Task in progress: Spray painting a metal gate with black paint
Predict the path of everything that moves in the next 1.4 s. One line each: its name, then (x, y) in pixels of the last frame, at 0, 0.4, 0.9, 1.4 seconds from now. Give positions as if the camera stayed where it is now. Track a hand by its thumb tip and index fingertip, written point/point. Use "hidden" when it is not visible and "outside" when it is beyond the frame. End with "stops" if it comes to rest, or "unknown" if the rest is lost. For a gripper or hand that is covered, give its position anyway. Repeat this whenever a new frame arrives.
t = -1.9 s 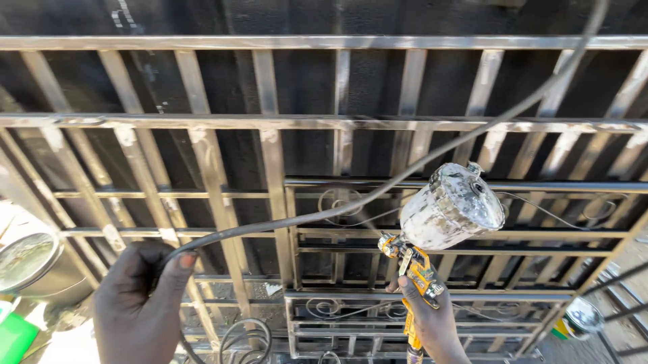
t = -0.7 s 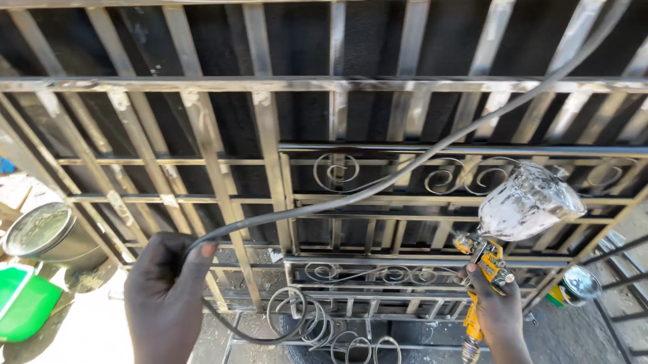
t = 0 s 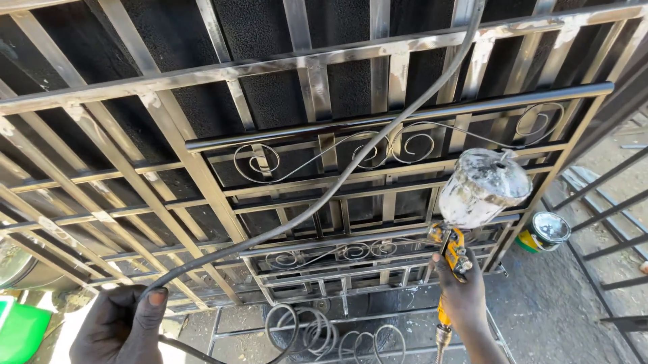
yellow spray gun with white paint cup: (464, 220) (440, 204) (412, 166) (373, 171)
long grey coiled air hose: (283, 229) (274, 229) (221, 207) (183, 202)
left hand: (157, 287)/(150, 301) (141, 292)/(132, 311) (87, 262)/(76, 272) (81, 241)/(75, 256)
right hand: (435, 255)/(438, 256) (436, 242)/(432, 241) (413, 195)/(428, 208) (368, 195)/(373, 213)

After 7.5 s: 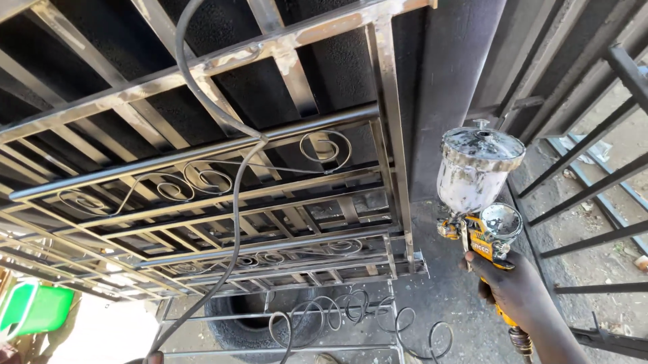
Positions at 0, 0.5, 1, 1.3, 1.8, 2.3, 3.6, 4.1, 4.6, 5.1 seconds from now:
yellow spray gun with white paint cup: (476, 210) (479, 215) (487, 283) (483, 317) (479, 282) (387, 265) (304, 256) (257, 242) (262, 247) (266, 246)
long grey coiled air hose: hidden hidden (233, 250) (217, 244) (221, 255) (215, 274) (216, 299) (202, 304) (187, 308) (172, 308)
right hand: (469, 254)/(467, 257) (451, 257)/(447, 253) (447, 315)/(445, 311) (439, 341)/(441, 335) (450, 323)/(445, 334) (380, 312)/(383, 307) (297, 298)/(299, 287) (251, 281)/(261, 275) (256, 283)/(265, 278) (263, 281)/(266, 281)

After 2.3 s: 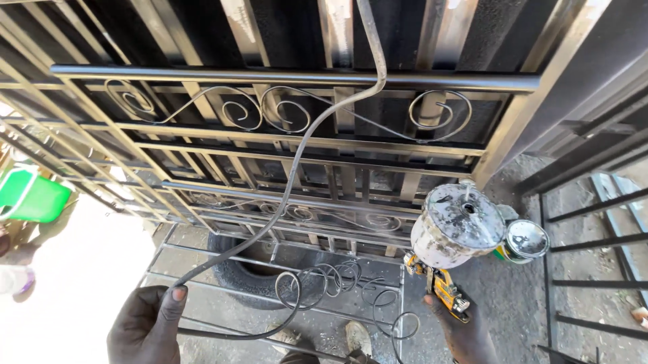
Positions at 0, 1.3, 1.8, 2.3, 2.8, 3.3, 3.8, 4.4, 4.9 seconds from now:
yellow spray gun with white paint cup: (446, 253) (357, 220) (312, 193) (309, 199) (313, 199) (310, 200) (294, 197) (262, 198) (271, 196)
long grey coiled air hose: (278, 214) (261, 240) (247, 240) (231, 241) (216, 237) (212, 233) (196, 233) (128, 213) (128, 212)
left hand: (180, 288)/(175, 297) (155, 335)/(153, 349) unknown
right hand: (428, 297)/(428, 292) (342, 260)/(342, 250) (299, 231)/(305, 227) (298, 233)/(303, 230) (304, 234)/(304, 234) (301, 236)/(307, 235) (282, 234)/(292, 240) (247, 230)/(257, 234) (245, 227)/(254, 225)

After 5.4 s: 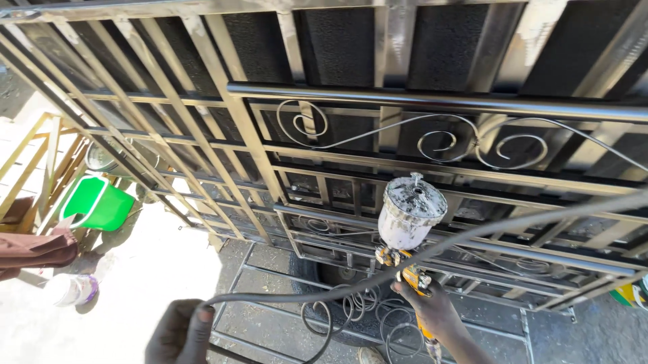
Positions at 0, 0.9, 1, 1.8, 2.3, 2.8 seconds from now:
yellow spray gun with white paint cup: (407, 243) (345, 198) (342, 190) (350, 166) (372, 152) (414, 147)
long grey coiled air hose: (354, 288) (331, 304) (336, 301) (353, 297) (373, 295) (400, 305)
left hand: (207, 310)/(208, 315) (213, 312)/(212, 322) (216, 312)/(217, 319) (236, 313)/(231, 319) (257, 317)/(249, 327) (280, 325)/(273, 332)
right hand: (394, 284)/(404, 294) (336, 238)/(336, 237) (332, 231)/(334, 225) (339, 213)/(336, 220) (360, 204)/(358, 206) (387, 202)/(382, 211)

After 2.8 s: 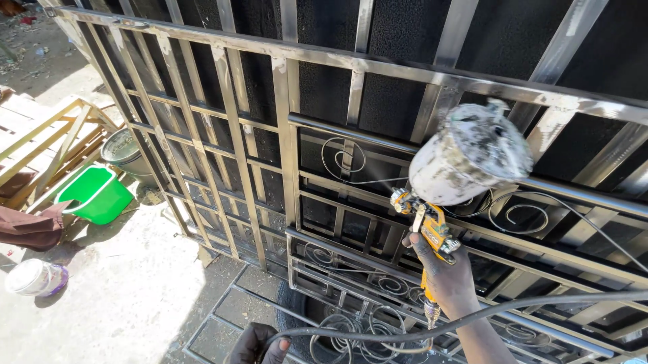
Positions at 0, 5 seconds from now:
long grey coiled air hose: (405, 338) outside
left hand: (288, 338)/(278, 345) (480, 169)/(448, 165)

